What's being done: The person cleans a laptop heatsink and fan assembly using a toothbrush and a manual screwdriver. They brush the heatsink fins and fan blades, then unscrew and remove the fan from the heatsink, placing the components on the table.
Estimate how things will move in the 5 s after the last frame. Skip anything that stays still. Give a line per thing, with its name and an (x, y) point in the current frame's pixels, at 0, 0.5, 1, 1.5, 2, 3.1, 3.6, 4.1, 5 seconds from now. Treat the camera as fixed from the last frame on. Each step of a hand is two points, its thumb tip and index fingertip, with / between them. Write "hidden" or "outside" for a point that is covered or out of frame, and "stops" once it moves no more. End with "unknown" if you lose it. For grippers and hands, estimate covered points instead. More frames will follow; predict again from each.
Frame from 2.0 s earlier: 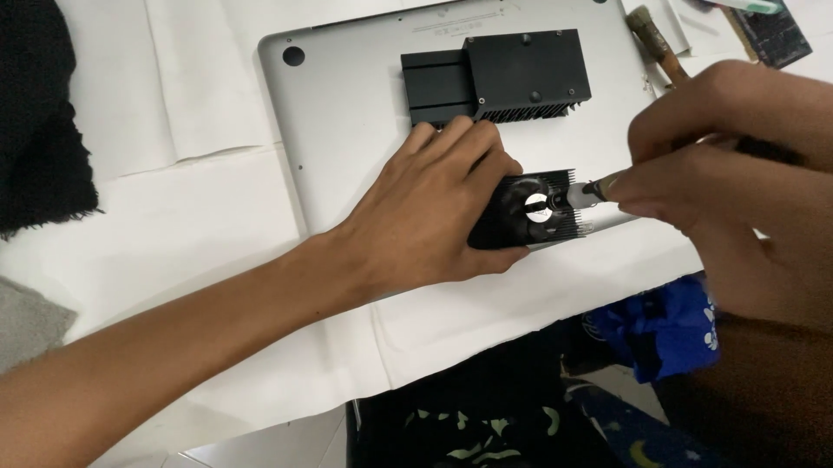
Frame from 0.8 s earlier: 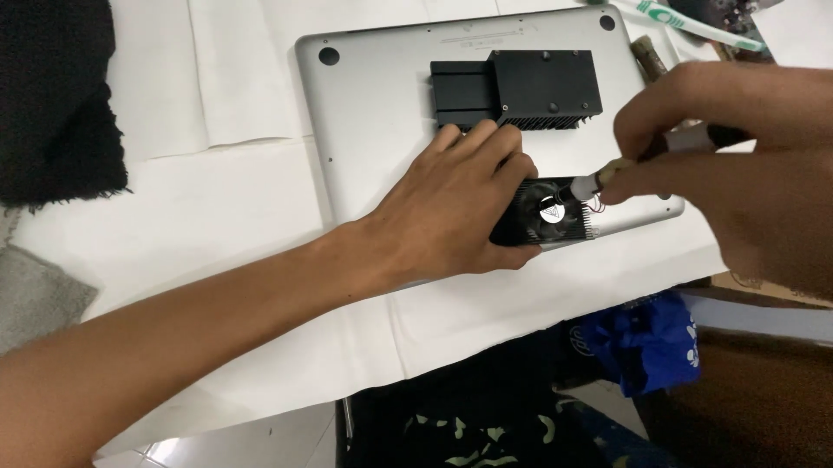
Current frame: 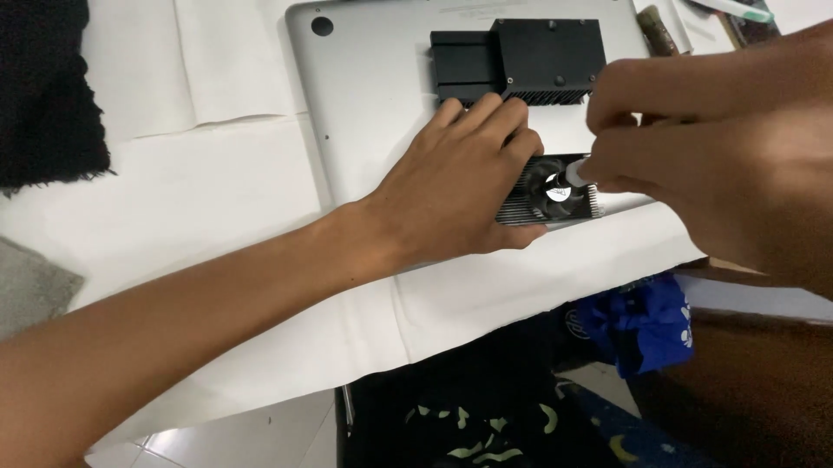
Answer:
precision screwdriver: (588, 168) (635, 144) (611, 158) (608, 165) (640, 159) (629, 165) (650, 167) (683, 171) hidden
left hand: (542, 229)/(521, 157) (544, 232)/(525, 153) (542, 228)/(528, 154) (543, 230)/(526, 159) (560, 221)/(562, 155) (564, 226)/(559, 171) (563, 224)/(558, 171) (563, 226)/(563, 167) (564, 170)/(554, 172)
right hand: (603, 170)/(582, 140) (592, 200)/(615, 96) (627, 164)/(613, 150) (608, 170)/(641, 138) (588, 205)/(650, 124) (618, 197)/(611, 141) (623, 191)/(637, 150) (663, 200)/(665, 162) unknown

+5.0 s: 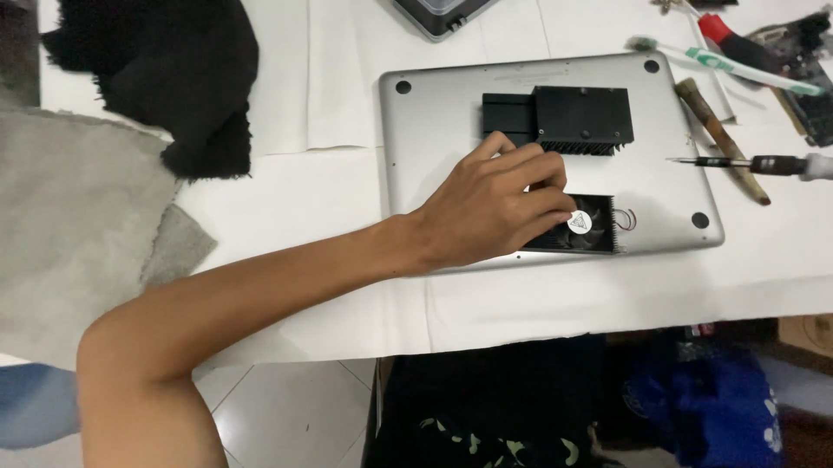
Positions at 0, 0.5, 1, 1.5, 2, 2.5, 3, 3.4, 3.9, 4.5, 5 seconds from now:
precision screwdriver: hidden hidden (779, 108) (777, 118) (794, 115) (819, 181) (746, 255) (727, 266) (721, 258) (711, 219) (682, 240)
tiny screw: hidden (398, 21) (359, 69) (373, 69) (372, 76) stops
left hand: (572, 207)/(563, 207) (401, 27)/(395, 23) (351, 71)/(358, 68) (364, 73)/(372, 66) (354, 66)/(369, 51) (576, 247)/(568, 154) (579, 251)/(587, 183) stops

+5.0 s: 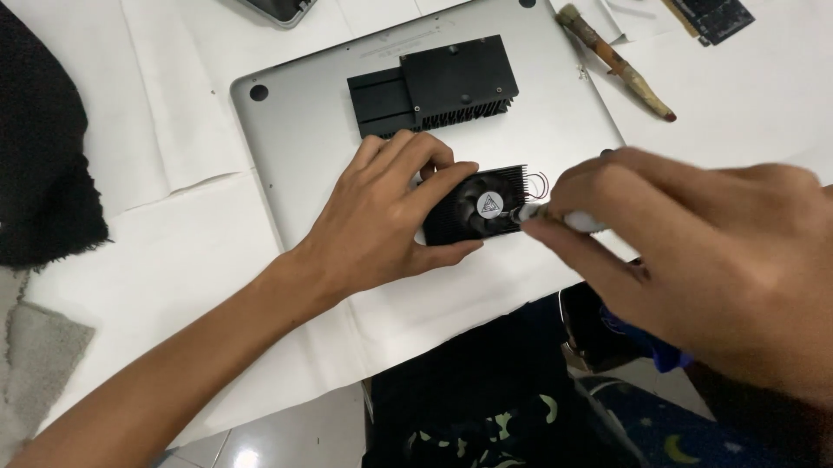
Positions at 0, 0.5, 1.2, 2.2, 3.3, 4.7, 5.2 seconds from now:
precision screwdriver: (560, 217) (567, 235) (527, 172) hidden hidden (521, 163) (519, 163)
small black cooling fan with wires: (489, 204) (486, 202) (479, 189) hidden hidden (470, 200) (470, 200)
left hand: (483, 240)/(470, 165) (484, 241)/(478, 164) (473, 232)/(485, 157) (520, 223)/(529, 203) (505, 213)/(496, 201) (499, 241)/(510, 198) (499, 244)/(522, 203)
right hand: (536, 229)/(578, 213) (521, 295)/(613, 235) (506, 212)/(514, 159) (537, 148)/(521, 140) (514, 128)/(565, 175) (496, 185)/(522, 169) (497, 169)/(550, 176)

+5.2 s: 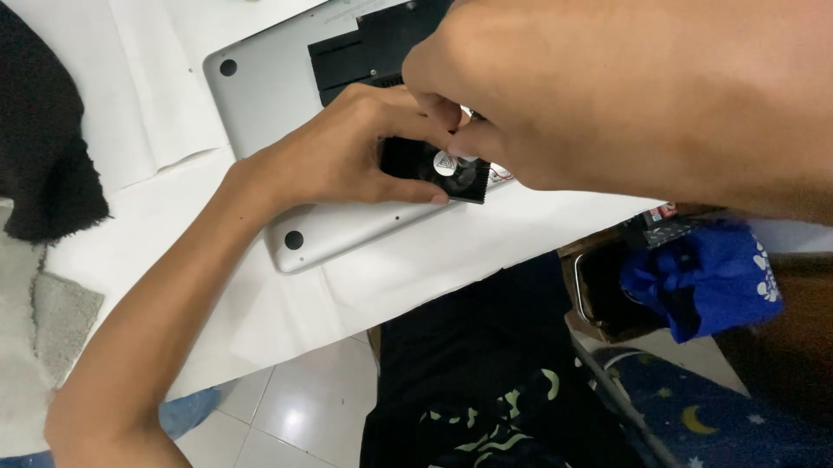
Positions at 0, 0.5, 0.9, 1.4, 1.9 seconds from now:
precision screwdriver: (466, 117) (462, 148) (455, 140) (480, 94) (476, 126)
small black finned heatsink: (435, 166) (433, 173) (452, 153) (456, 145) (450, 148)
small black cooling fan with wires: (445, 162) (448, 170) (459, 153) stops
left hand: (449, 204)/(471, 160) (440, 206)/(445, 191) (442, 184)/(441, 165) (449, 168)/(447, 165) (447, 167)/(441, 166)
right hand: (447, 126)/(496, 129) (474, 144)/(505, 156) (443, 98)/(498, 103) (446, 134)/(459, 111) (459, 125)/(477, 115)

